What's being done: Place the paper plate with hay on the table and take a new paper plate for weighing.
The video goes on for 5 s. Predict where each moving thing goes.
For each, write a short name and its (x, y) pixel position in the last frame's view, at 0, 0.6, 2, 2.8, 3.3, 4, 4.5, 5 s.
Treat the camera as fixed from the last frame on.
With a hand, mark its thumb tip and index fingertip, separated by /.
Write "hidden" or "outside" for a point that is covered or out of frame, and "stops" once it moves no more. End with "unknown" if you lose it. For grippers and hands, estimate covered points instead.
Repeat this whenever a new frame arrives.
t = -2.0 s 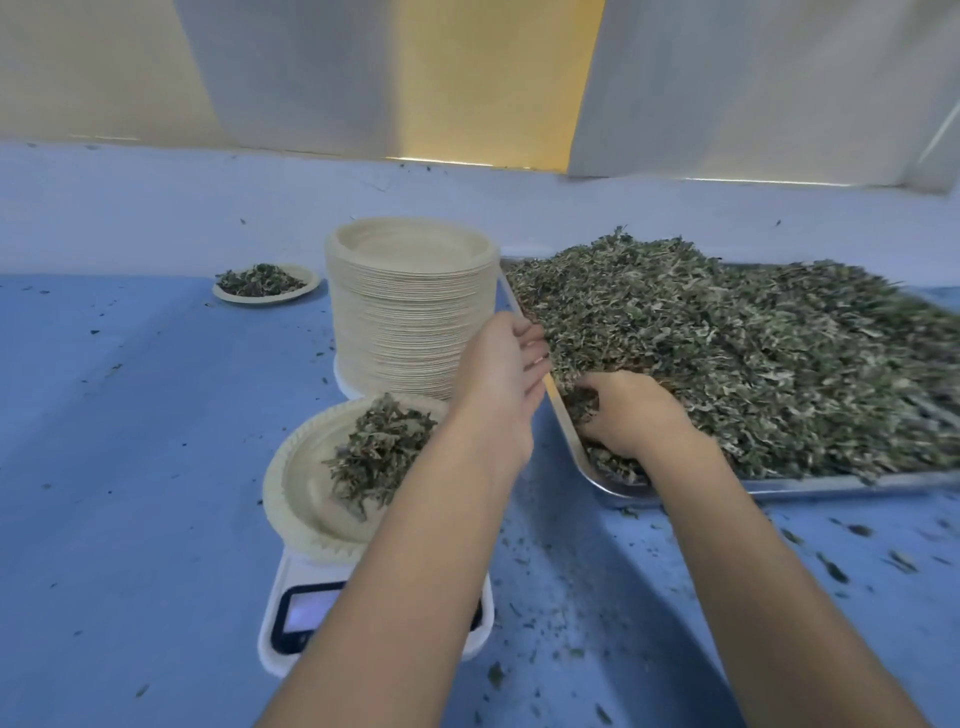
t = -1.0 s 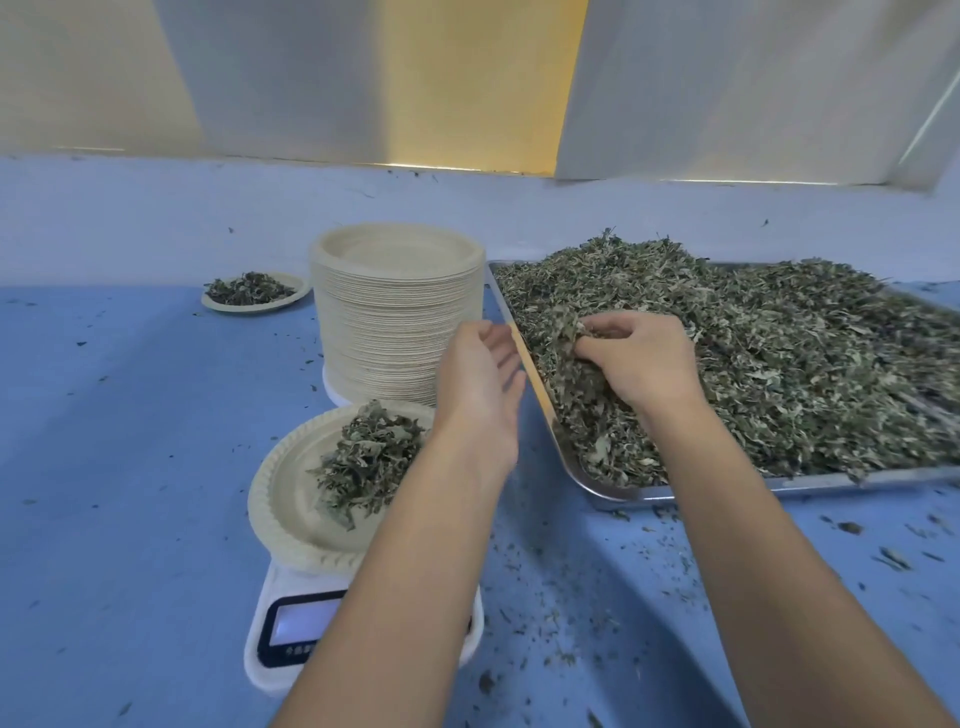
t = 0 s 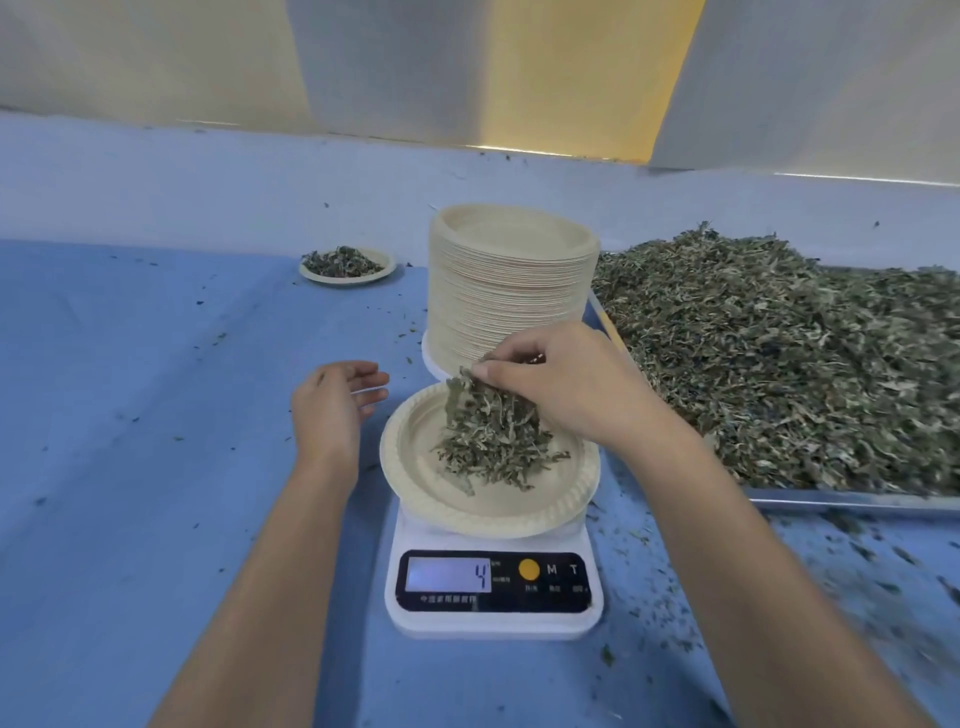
small bunch of dried hay: (487, 399) (526, 326) (660, 366) hidden hidden hidden hidden hidden
clump of dried hay: hidden hidden hidden hidden (498, 411) (512, 346) (516, 329) (506, 331)
left hand: (349, 375)/(372, 367) (354, 387)/(380, 384) (442, 258)/(479, 258) (508, 266)/(548, 265) (414, 275)/(453, 269) (449, 286)/(484, 285) (506, 249)/(529, 294) (469, 260)/(475, 315)
right hand: (468, 360)/(478, 380) (506, 300)/(500, 310) (654, 337)/(649, 354) (617, 320)/(613, 312) (470, 422)/(469, 373) (509, 331)/(502, 312) (496, 313)/(505, 281) (493, 320)/(509, 297)

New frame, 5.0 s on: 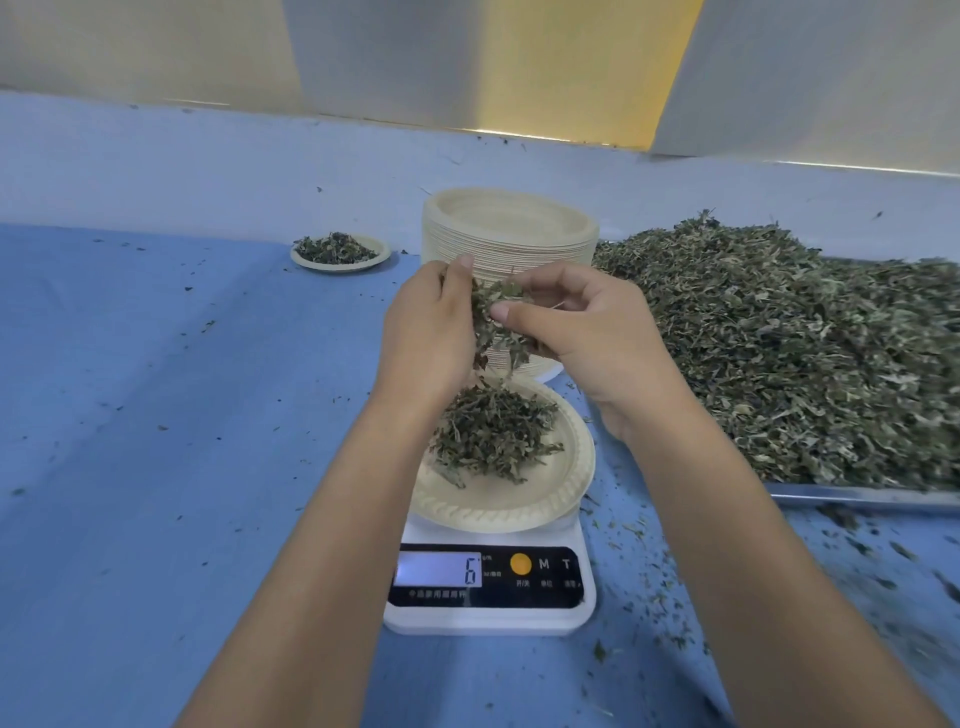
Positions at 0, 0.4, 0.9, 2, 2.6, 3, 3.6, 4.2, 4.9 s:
clump of dried hay: (499, 320) (490, 387) (497, 418) hidden hidden hidden hidden hidden hidden
left hand: (462, 246)/(468, 303) (404, 245)/(433, 291) (420, 246)/(449, 291) (484, 250)/(510, 306) (500, 259)/(505, 327) (486, 256)/(510, 328) (466, 252)/(500, 311) (408, 279)/(447, 282) (379, 373)/(402, 361)
right hand: (486, 309)/(503, 284) (481, 383)/(485, 349) (486, 373)/(470, 370) (476, 324)/(478, 297) (493, 326)/(490, 317) (500, 336)/(479, 346) (518, 312)/(494, 327) (562, 334)/(533, 317) (565, 388)/(545, 358)

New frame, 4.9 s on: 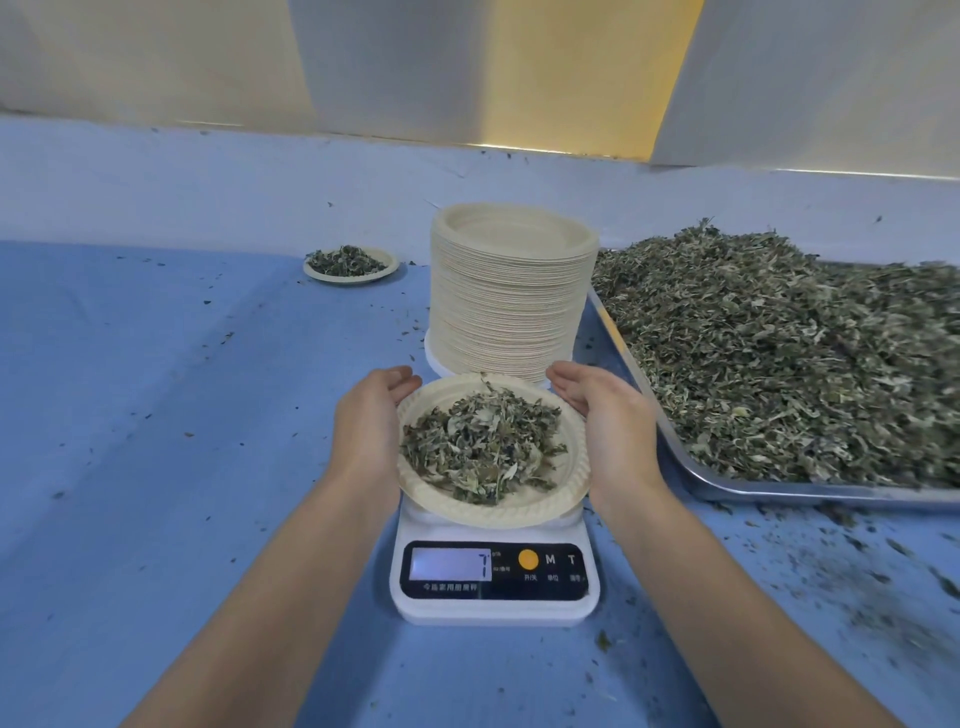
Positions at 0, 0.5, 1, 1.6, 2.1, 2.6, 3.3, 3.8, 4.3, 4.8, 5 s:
beige paper plate with hay: (492, 449) (398, 376) (300, 298) (326, 305) (322, 308) (306, 301) stops
left hand: (392, 381)/(414, 369) (323, 352)/(329, 318) (233, 288)/(235, 269) (278, 323)/(275, 321) (288, 307)/(297, 301) (252, 319)/(255, 314) (267, 331)/(280, 321) (270, 334)/(283, 309) (367, 248)/(391, 226) (386, 276)/(405, 259) (393, 271)/(414, 253)
right hand: (569, 393)/(549, 365) (485, 329)/(470, 300) (359, 317)/(346, 309) (368, 319)/(360, 305) (362, 302)/(355, 307) (348, 313)/(349, 311) (336, 316)/(338, 309) (328, 304)/(320, 299) (453, 211)/(439, 206) (502, 253)/(485, 247) (511, 235)/(472, 210)

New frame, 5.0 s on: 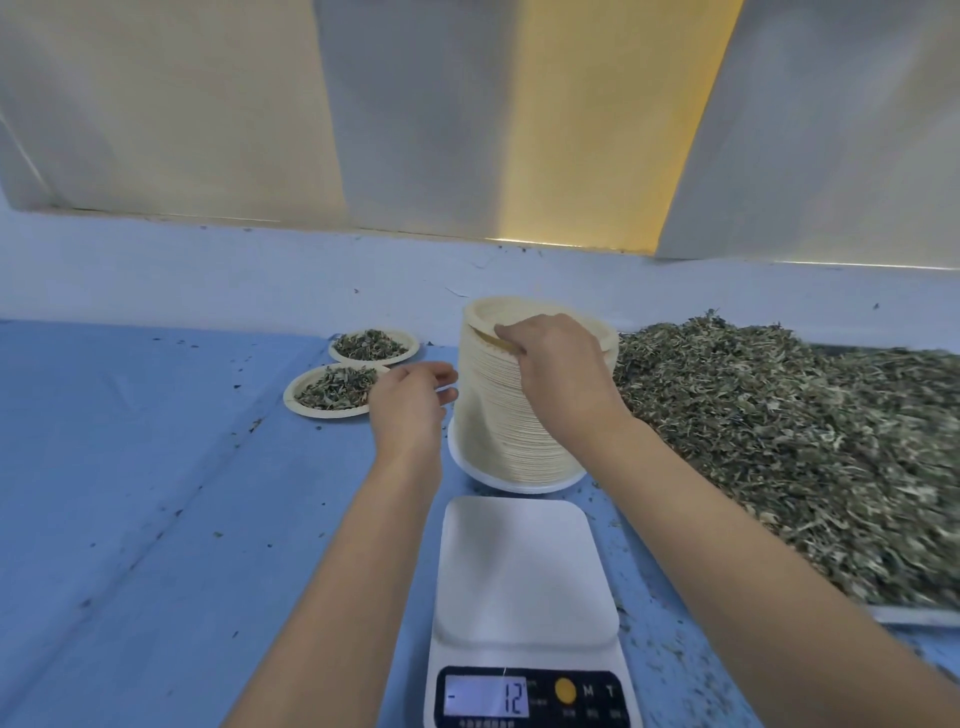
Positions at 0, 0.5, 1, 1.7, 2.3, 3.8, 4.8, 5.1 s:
beige paper plate: (540, 326) (511, 323) (518, 499) (518, 557) (526, 561) stops
handful of dried hay: hidden hidden hidden hidden hidden (726, 523) (727, 499) (742, 487)
left hand: (428, 380)/(449, 365) (437, 349)/(449, 349) (396, 467)/(435, 480) (371, 513)/(409, 536) (367, 495)/(399, 490) (441, 446)/(481, 446) (569, 433)/(601, 428) (680, 432)/(669, 446)
right hand: (538, 346)/(501, 321) (494, 407)/(474, 376) (610, 471)/(593, 428) (598, 503)/(580, 479) (622, 501)/(602, 492) (747, 519)/(715, 503) (741, 465)/(732, 438) (753, 451)/(746, 424)

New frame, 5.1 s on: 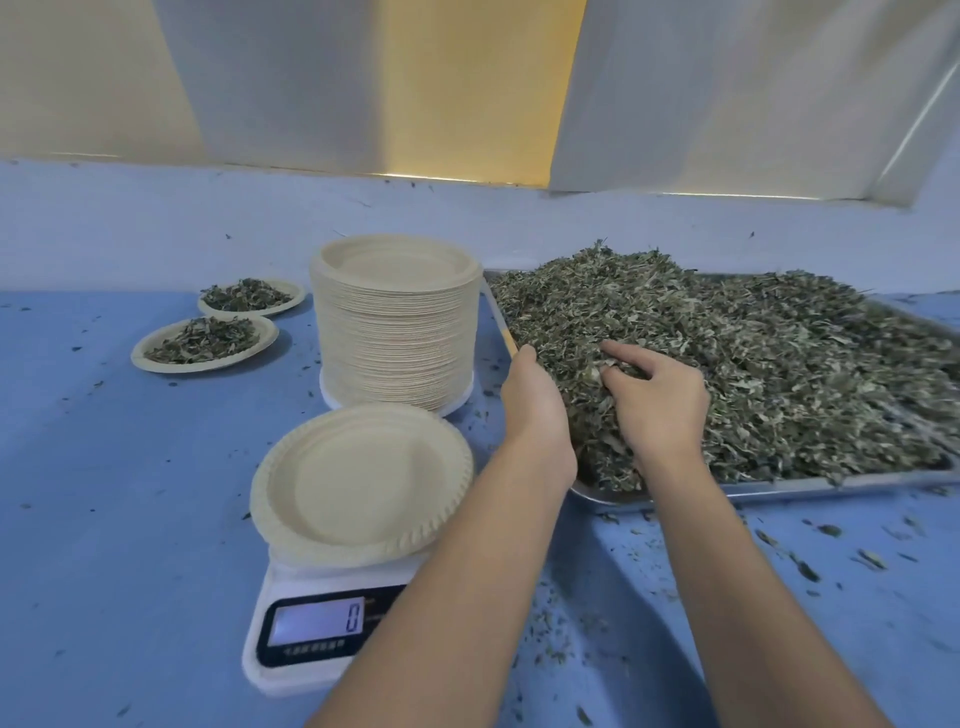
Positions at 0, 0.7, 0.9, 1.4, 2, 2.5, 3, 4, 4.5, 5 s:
handful of dried hay: (595, 395) (431, 364) (383, 421) (368, 468) (372, 475) stops
left hand: (535, 346)/(536, 365) (268, 333)/(314, 322) (203, 356)/(245, 337) (215, 364)/(250, 339) (235, 370)/(269, 347) (240, 372)/(271, 350) (242, 375)/(269, 351) (411, 332)/(442, 321) (436, 328)/(468, 319) (411, 328)/(443, 318)
right hand: (607, 361)/(602, 336) (433, 338)/(424, 303) (367, 394)/(355, 366) (343, 399)/(332, 394) (364, 357)/(352, 340) (356, 366)/(342, 356) (340, 392)/(322, 379) (574, 423)/(563, 401) (565, 437)/(567, 421) (584, 441)/(575, 444)

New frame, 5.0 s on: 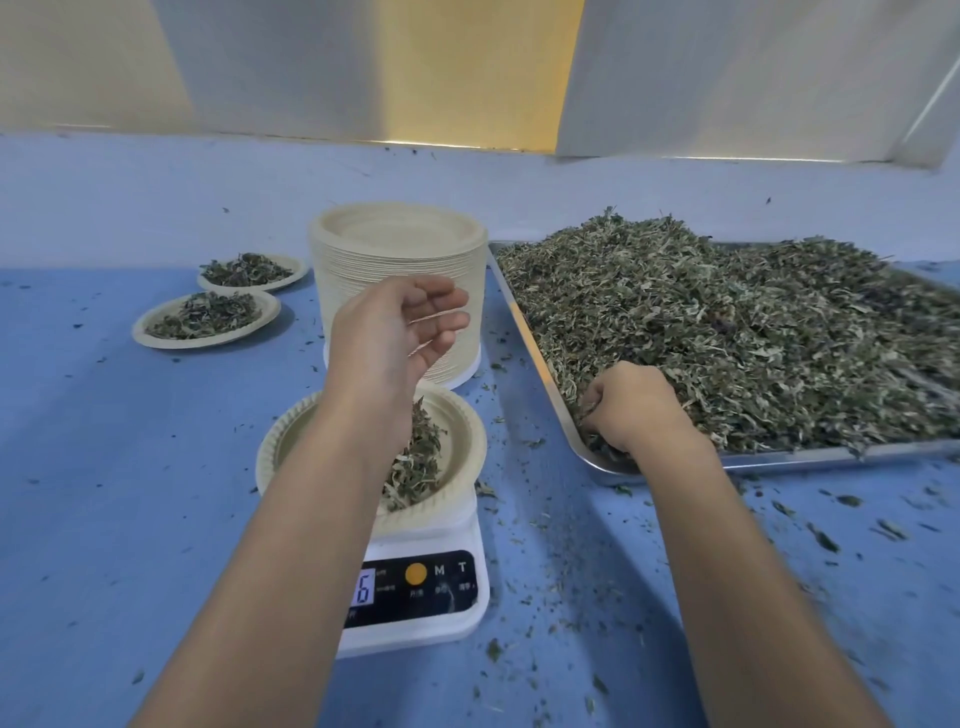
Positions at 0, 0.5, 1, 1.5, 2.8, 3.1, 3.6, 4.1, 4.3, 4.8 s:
small bunch of dried hay: hidden (580, 408) (594, 390) (506, 318) (396, 357) (399, 349) (448, 341) hidden hidden hidden
left hand: (416, 295)/(450, 283) (511, 330)/(540, 320) (517, 344)/(547, 336) (308, 279)/(346, 261) (250, 329)/(277, 307) (255, 327)/(282, 306) (303, 298)/(329, 280) (521, 294)/(557, 283) (520, 314)/(553, 303) (505, 318)/(536, 308)
right hand: (596, 413)/(586, 416) (591, 421)/(557, 390) (582, 378)/(588, 368) (496, 315)/(512, 305) (365, 350)/(337, 335) (371, 338)/(347, 321) (431, 328)/(420, 307) (597, 379)/(565, 340) (614, 373)/(572, 342) (576, 342)/(556, 324)

